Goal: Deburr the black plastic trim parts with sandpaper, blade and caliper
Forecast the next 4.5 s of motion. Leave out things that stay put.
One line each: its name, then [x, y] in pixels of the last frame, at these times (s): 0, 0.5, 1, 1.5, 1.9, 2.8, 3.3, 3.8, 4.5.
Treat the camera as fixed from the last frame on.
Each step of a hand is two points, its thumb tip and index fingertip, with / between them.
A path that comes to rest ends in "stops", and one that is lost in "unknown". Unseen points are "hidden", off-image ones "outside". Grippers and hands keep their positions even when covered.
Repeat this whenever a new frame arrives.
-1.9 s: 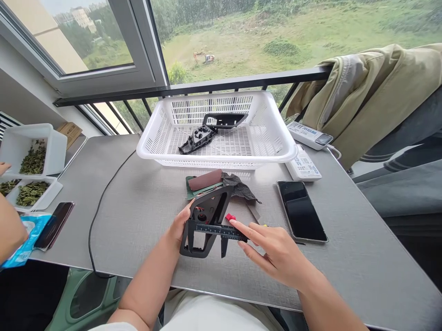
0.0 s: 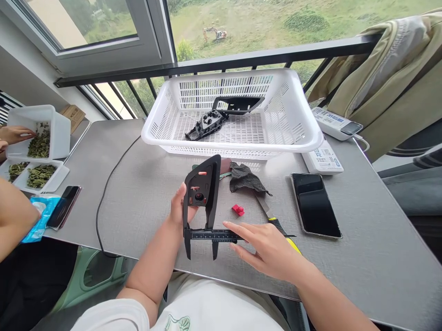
black plastic trim bezel: [202, 195] [202, 201] [203, 204] [204, 206] [205, 205] [182, 187] [185, 188] [185, 183] [214, 201]
black vernier caliper: [220, 235] [245, 203] [243, 208] [243, 209] [245, 209] [238, 208] [239, 211] [241, 210] [244, 202]
left hand: [188, 180]/[205, 175] [192, 176]/[206, 177] [197, 177]/[210, 180] [200, 178]/[213, 180] [200, 178]/[212, 181] [157, 182]/[169, 164] [162, 180]/[173, 165] [186, 194]/[178, 168] [203, 186]/[216, 190]
right hand: [234, 241]/[224, 225] [253, 214]/[249, 196] [248, 216]/[244, 201] [248, 218]/[244, 201] [248, 219]/[244, 201] [242, 219]/[239, 201] [242, 221]/[237, 202] [240, 220]/[232, 203] [240, 210]/[236, 195]

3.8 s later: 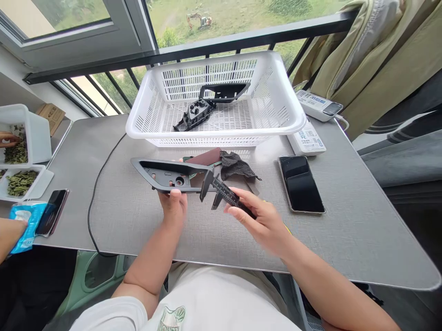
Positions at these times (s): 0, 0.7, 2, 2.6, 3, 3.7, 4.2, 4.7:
black plastic trim bezel: [174, 176] [204, 191] [194, 189] [176, 183] [178, 183] [176, 184] [236, 209] [214, 229]
black vernier caliper: [231, 197] [234, 188] [238, 191] [228, 193] [228, 196] [210, 221] [230, 225] [230, 225]
left hand: [175, 186]/[166, 161] [192, 177]/[206, 179] [185, 176]/[203, 172] [160, 181]/[166, 169] [163, 180]/[167, 170] [151, 176]/[170, 176] [185, 191]/[204, 208] [213, 194]/[203, 189]
right hand: [230, 206]/[223, 191] [230, 196]/[226, 182] [237, 197]/[233, 182] [229, 202]/[226, 183] [228, 204]/[223, 187] [214, 218]/[213, 213] [268, 222]/[255, 213] [216, 207]/[220, 217]

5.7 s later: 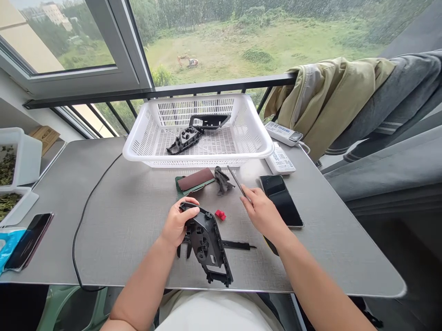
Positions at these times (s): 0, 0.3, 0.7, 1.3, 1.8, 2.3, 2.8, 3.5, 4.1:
black plastic trim bezel: [207, 243] [206, 247] [199, 243] [198, 247] [198, 246] [199, 246] [203, 243] [214, 240] [218, 243]
flat file with black and yellow handle: [252, 206] [256, 203] [243, 220] [245, 230] [244, 228] [243, 227] [248, 217] [246, 224] [245, 227]
left hand: [201, 208]/[196, 205] [201, 205]/[197, 206] [197, 197]/[197, 208] [197, 197]/[197, 210] [198, 197]/[197, 210] [198, 197]/[199, 211] [200, 208]/[197, 209] [201, 215]/[202, 216] [204, 219]/[201, 218]
right hand: [242, 196]/[235, 187] [244, 200]/[236, 185] [228, 216]/[218, 208] [227, 225]/[215, 218] [228, 223]/[215, 216] [228, 224]/[216, 217] [234, 212]/[223, 204] [240, 215]/[221, 216] [236, 221]/[220, 225]

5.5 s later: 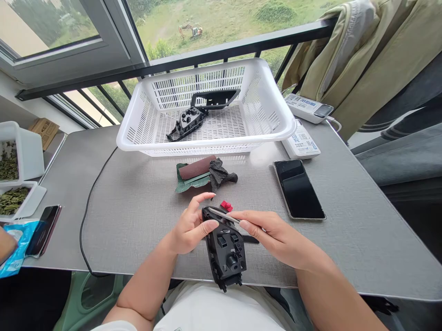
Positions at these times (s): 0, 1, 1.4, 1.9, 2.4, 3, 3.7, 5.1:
black plastic trim bezel: [224, 246] [223, 227] [208, 181] [200, 180] [201, 179] [207, 180] [223, 188] [210, 181]
flat file with black and yellow handle: [253, 227] [290, 213] [273, 251] [228, 261] [229, 256] [228, 254] [231, 247] [226, 248]
left hand: [215, 222]/[216, 195] [188, 199]/[188, 197] [193, 203]/[183, 203] [177, 204]/[184, 204] [184, 204]/[187, 204] [184, 203]/[187, 203] [191, 204]/[182, 206] [187, 209]/[180, 208]
right hand: [239, 222]/[223, 220] [292, 196]/[266, 187] [281, 216]/[256, 215] [214, 229]/[206, 232] [218, 228]/[208, 234] [217, 228]/[209, 233] [228, 229]/[215, 230] [212, 235]/[211, 230]

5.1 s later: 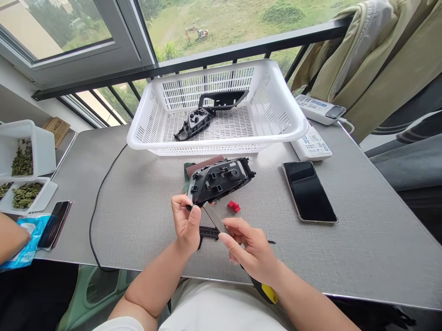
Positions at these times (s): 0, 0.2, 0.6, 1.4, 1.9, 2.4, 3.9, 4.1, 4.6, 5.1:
flat file with black and yellow handle: [235, 247] [236, 247] [241, 250] [241, 250] [240, 253] [252, 250] [257, 246] [243, 248] [248, 261] [248, 262]
left hand: [197, 207]/[189, 206] [195, 205]/[187, 206] [208, 211]/[190, 204] [210, 209]/[194, 203] [209, 209]/[192, 203] [208, 208]/[190, 202] [204, 203]/[187, 192] [198, 204]/[185, 198] [199, 209]/[187, 207] [199, 208]/[188, 206]
right hand: [221, 234]/[220, 230] [221, 232]/[220, 228] [225, 231]/[221, 228] [226, 230]/[221, 229] [224, 232]/[220, 232] [243, 226]/[232, 224] [250, 225]/[238, 207] [235, 233]/[219, 217] [229, 232]/[214, 219] [227, 231]/[213, 219]

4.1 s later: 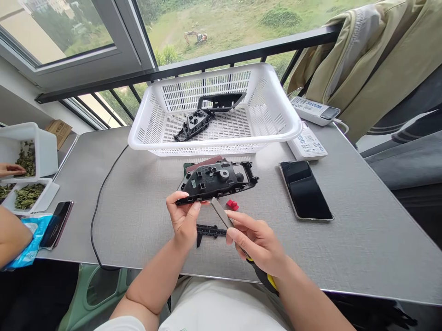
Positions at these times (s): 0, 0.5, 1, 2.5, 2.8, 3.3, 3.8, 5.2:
black plastic trim bezel: [217, 181] [216, 180] [217, 180] [210, 186] [199, 193] [187, 201] [186, 201] [190, 185]
flat file with black and yellow handle: [241, 244] [245, 257] [245, 257] [255, 240] [250, 245] [256, 266] [259, 267] [250, 257]
left hand: [198, 202]/[185, 197] [198, 207]/[186, 205] [198, 206]/[188, 204] [208, 198]/[206, 190] [215, 203]/[219, 197] [206, 209]/[214, 189] [203, 210]/[214, 191] [216, 206]/[215, 190]
right hand: [233, 230]/[218, 215] [227, 228]/[213, 217] [225, 227]/[212, 217] [247, 212]/[233, 197] [238, 215]/[221, 203] [229, 225]/[217, 225] [225, 226]/[217, 231] [234, 219]/[215, 202]

